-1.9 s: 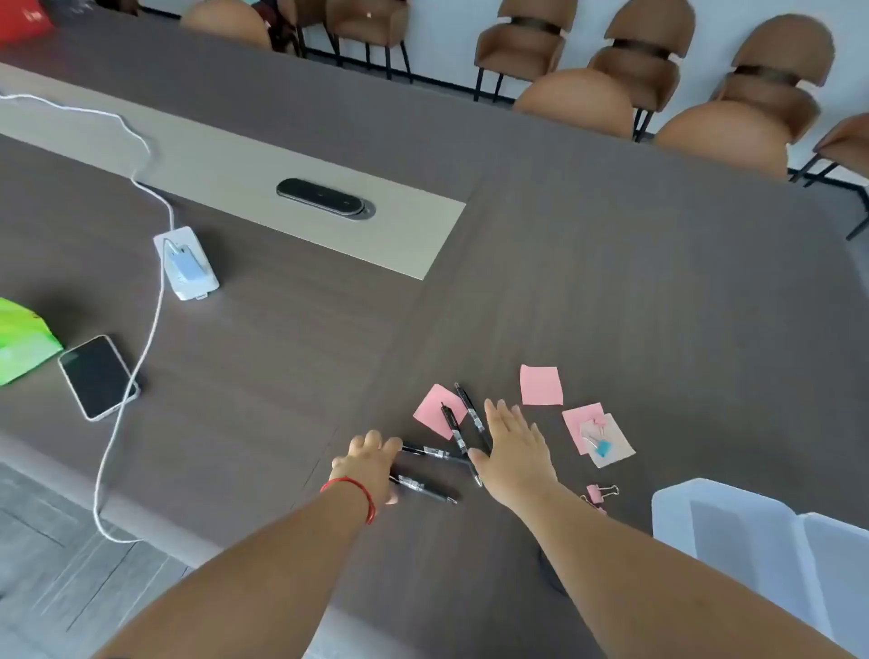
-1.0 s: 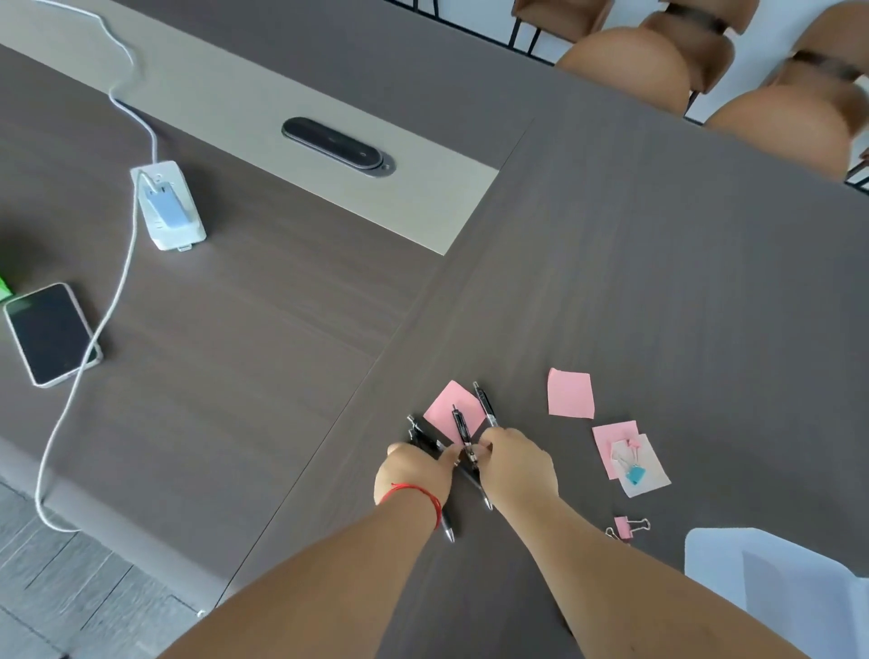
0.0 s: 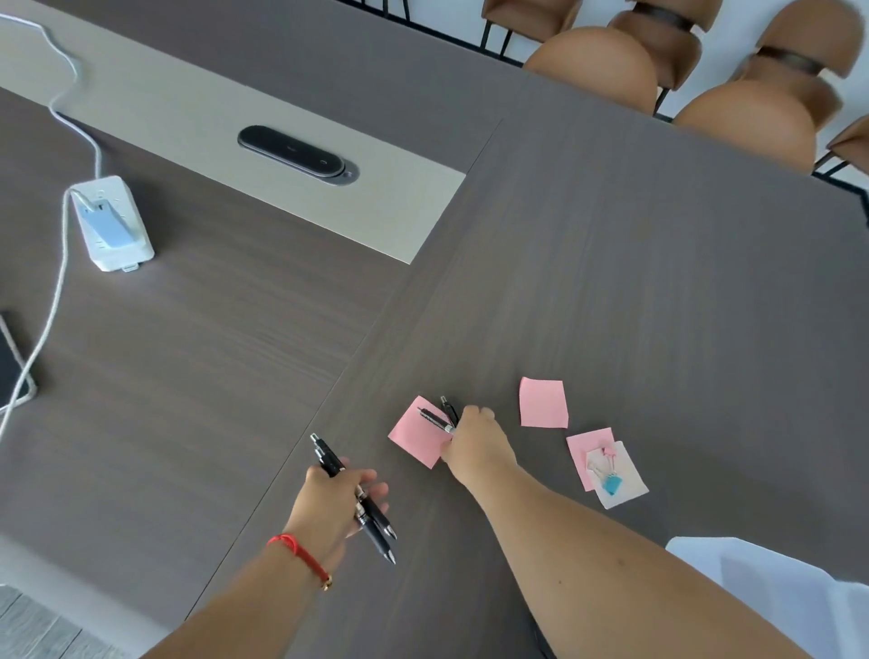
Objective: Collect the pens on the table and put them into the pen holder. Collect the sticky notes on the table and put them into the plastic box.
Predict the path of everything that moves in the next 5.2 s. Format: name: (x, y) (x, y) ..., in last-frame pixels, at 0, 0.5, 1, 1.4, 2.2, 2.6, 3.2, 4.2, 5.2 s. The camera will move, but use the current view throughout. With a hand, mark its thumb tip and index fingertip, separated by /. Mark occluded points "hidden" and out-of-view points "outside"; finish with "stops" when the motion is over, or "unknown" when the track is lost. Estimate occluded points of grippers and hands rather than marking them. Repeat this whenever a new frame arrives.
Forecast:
bunch of black pens: (354, 496) (552, 488) (593, 600) (609, 625) stops
bunch of black pens: (445, 419) (717, 514) outside outside stops
pink sticky note pad: (421, 432) (421, 432) (421, 432) (421, 432) (417, 455) (483, 385) (543, 392) (769, 462) (706, 571)
pink sticky note: (543, 404) (543, 404) (543, 404) (543, 404) (543, 404) (543, 404) (553, 412) (780, 464) (716, 581)
pink sticky note: (588, 452) (588, 452) (588, 452) (588, 452) (588, 452) (588, 452) (609, 430) (786, 470) (706, 580)
pale pink sticky note: (618, 477) (618, 477) (618, 477) (618, 477) (607, 474) (623, 472) (597, 455) (766, 481) (691, 583)
left hand: (356, 475)/(349, 461) (587, 446)/(575, 460) (645, 601)/(659, 605) (688, 639)/(659, 561) (405, 474)/(387, 468) (474, 392)/(471, 393) (529, 406)/(520, 385) (729, 472)/(782, 469) (739, 533)/(742, 544)
right hand: (457, 441)/(465, 427) (696, 477)/(692, 494) (679, 645)/(674, 619) outside/(698, 621) (630, 474)/(640, 466) (645, 468)/(648, 473) (616, 451)/(623, 458) (772, 485)/(764, 474) (729, 612)/(721, 604)

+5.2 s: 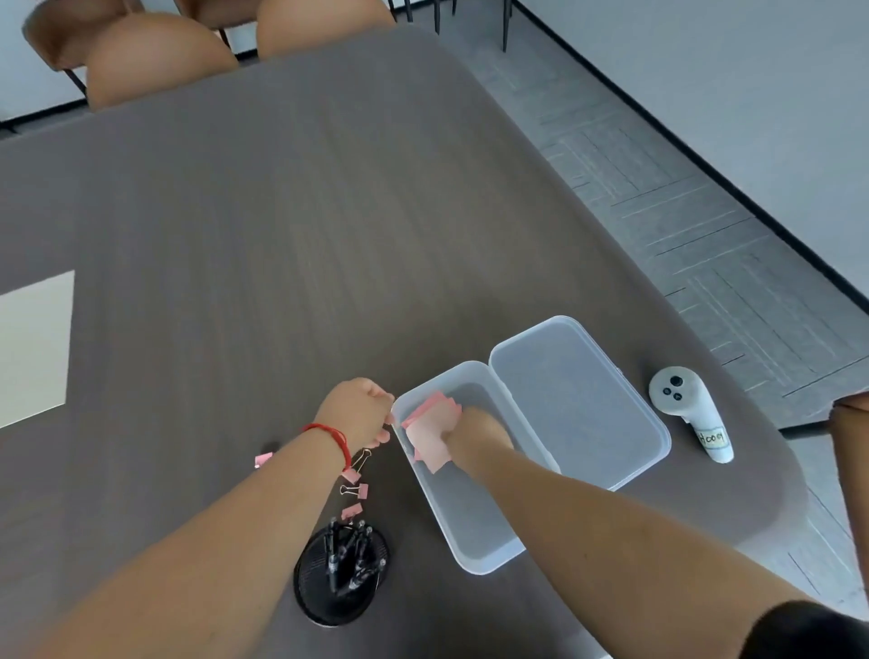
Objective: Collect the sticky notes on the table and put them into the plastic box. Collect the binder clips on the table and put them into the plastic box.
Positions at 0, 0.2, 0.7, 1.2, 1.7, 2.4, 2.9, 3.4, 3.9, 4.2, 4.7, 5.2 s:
blue binder clip: (260, 535) (260, 535) (260, 535) (273, 527) (259, 505) (240, 474) (383, 403) (415, 420) (440, 433) (453, 440) stops
pink binder clip: (262, 461) (262, 461) (262, 461) (262, 461) (271, 453) (251, 466) (395, 393) hidden hidden hidden hidden hidden
blue binder clip: (324, 445) (324, 445) (324, 445) (324, 445) (324, 445) (324, 445) (324, 445) (324, 445) (324, 445) (320, 445) (318, 447) (346, 414)
pink binder clip: (353, 473) (353, 473) (353, 473) (349, 475) (348, 480) (404, 457) (458, 435) hidden hidden hidden hidden (497, 500)
small pink binder clip: (360, 490) (360, 490) (360, 490) (360, 490) (349, 492) hidden hidden hidden hidden hidden hidden (518, 504)
pink binder clip: (352, 511) (352, 511) (352, 511) (352, 511) (352, 511) (352, 511) (352, 511) (352, 511) (352, 511) (352, 511) (349, 522) (472, 405)
left hand: (384, 398)/(390, 405) (351, 388)/(354, 395) (244, 417)/(277, 431) (283, 531)/(271, 512) (262, 460)/(264, 444) (250, 469)/(251, 473) (398, 406)/(400, 399) (447, 469)/(463, 438) (302, 387)/(302, 367) (322, 460)/(316, 431) (294, 458)/(316, 436) (328, 424)/(341, 418)
right hand: (450, 439)/(456, 432) (457, 451)/(464, 436) (365, 411)/(378, 438) (337, 482)/(343, 439) (355, 491)/(350, 467) (356, 479)/(340, 462) (455, 449)/(452, 425) (502, 492)/(488, 462) (359, 451)/(343, 432) (372, 514)/(348, 503) (356, 514)/(337, 526) (466, 403)/(464, 419)

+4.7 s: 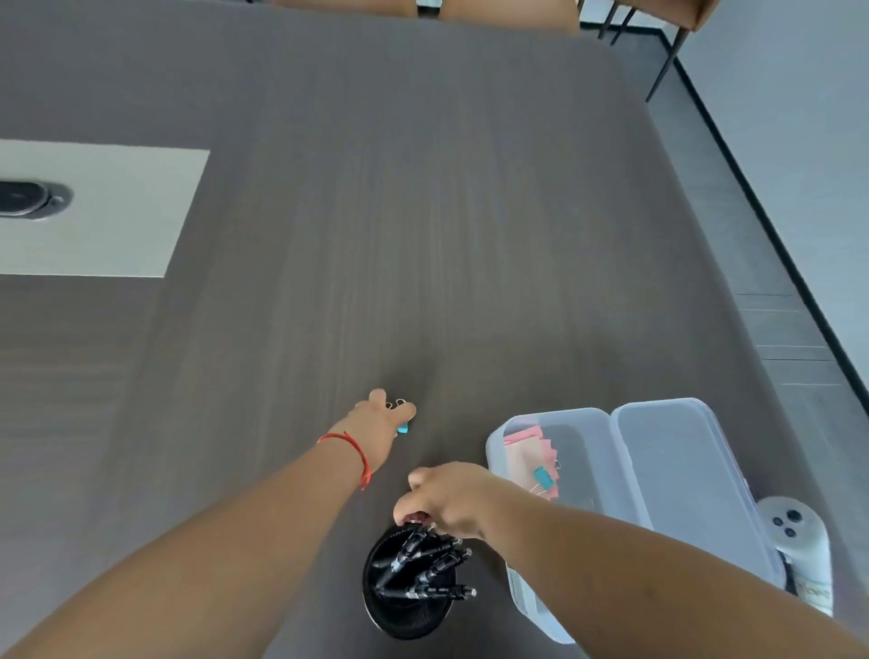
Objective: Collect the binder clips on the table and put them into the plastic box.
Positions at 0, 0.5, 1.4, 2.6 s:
blue binder clip: (403, 427) (456, 408) (453, 408) (614, 543)
pink binder clip: (417, 518) (603, 459) (605, 522) (632, 558)
left hand: (376, 427)/(400, 413) (428, 410)/(443, 409) (447, 420)/(449, 393) (600, 458)/(572, 433)
right hand: (432, 515)/(405, 518) (602, 456)/(592, 471) (600, 576)/(580, 552) (683, 614)/(675, 633)

